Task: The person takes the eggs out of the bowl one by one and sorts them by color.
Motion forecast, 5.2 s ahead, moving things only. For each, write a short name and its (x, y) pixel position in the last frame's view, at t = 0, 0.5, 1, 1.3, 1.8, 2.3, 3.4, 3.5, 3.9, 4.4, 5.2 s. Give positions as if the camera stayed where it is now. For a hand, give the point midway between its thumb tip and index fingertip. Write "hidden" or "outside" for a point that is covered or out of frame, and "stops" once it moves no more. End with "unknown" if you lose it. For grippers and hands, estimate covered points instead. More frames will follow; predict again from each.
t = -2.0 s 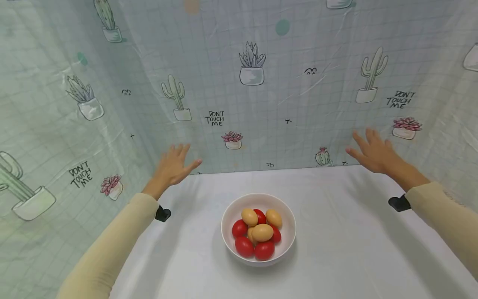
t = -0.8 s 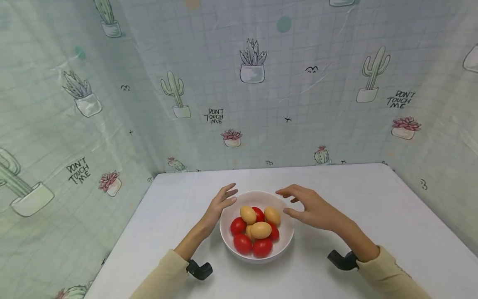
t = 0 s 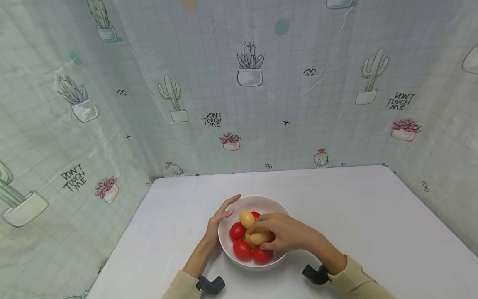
yellow egg: (259, 238) (260, 235) (262, 227) (267, 218) (291, 195) (308, 186) (306, 203) (304, 204) (302, 204) stops
right hand: (253, 243) (252, 240) (255, 232) (259, 220) (284, 196) (303, 189) (303, 203) (301, 204) (300, 204) (299, 204) (305, 199)

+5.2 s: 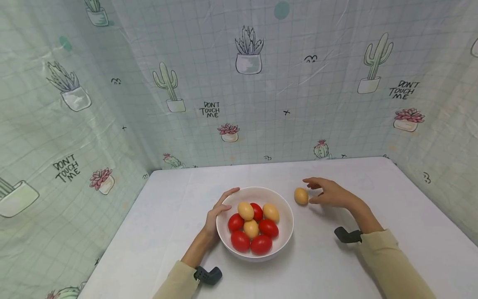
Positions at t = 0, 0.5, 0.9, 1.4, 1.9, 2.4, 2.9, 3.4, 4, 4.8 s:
yellow egg: (246, 211) (246, 211) (246, 211) (246, 211) (246, 211) (246, 211) (244, 211) (244, 199) (254, 197) (294, 185)
right hand: (305, 192) (299, 184) (276, 189) (245, 193) (237, 201) (239, 213) (237, 215) (239, 204) (249, 201) (287, 191)

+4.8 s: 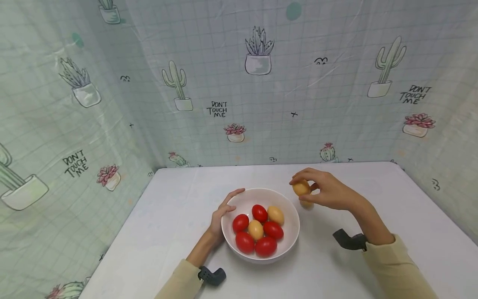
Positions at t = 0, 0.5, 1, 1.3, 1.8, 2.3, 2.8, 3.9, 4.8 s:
yellow egg: (301, 188) (319, 187) (323, 186) (325, 186) (326, 189) (325, 195) stops
right hand: (294, 194) (311, 191) (317, 189) (318, 188) (321, 189) (319, 195) (318, 197) (320, 198) (324, 188)

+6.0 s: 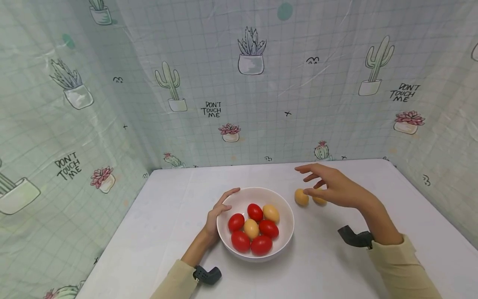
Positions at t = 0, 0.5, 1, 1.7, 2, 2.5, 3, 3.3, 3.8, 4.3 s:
yellow egg: (251, 229) (251, 229) (251, 229) (251, 229) (252, 229) (255, 227) (255, 219) (254, 215) (255, 205) (275, 199)
right hand: (299, 183) (274, 190) (240, 207) (248, 229) (245, 232) (250, 233) (249, 224) (249, 220) (251, 210) (270, 205)

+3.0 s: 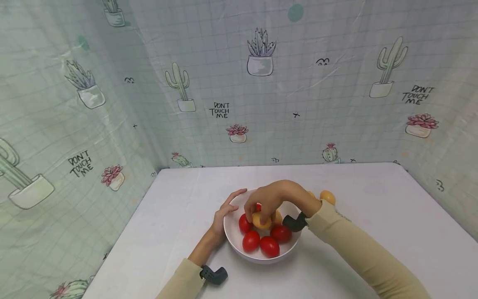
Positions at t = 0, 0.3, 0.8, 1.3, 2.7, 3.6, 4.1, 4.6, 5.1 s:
yellow egg: (261, 220) (261, 216) (262, 207) (282, 201) (337, 187) (349, 189) (347, 195) stops
right hand: (256, 226) (256, 221) (259, 211) (278, 207) (330, 191) (343, 189) (341, 195) stops

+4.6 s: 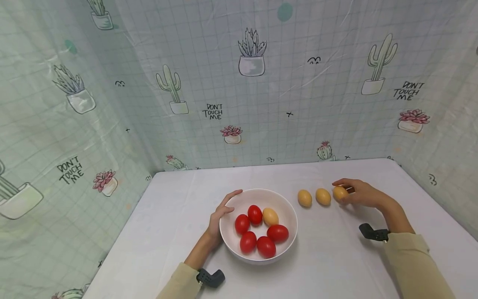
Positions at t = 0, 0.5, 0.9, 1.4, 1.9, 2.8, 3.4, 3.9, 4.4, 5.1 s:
right hand: (335, 194) (337, 193) (337, 194) (337, 188) (323, 185) (283, 197) (260, 205) (262, 217) (263, 223) (261, 226)

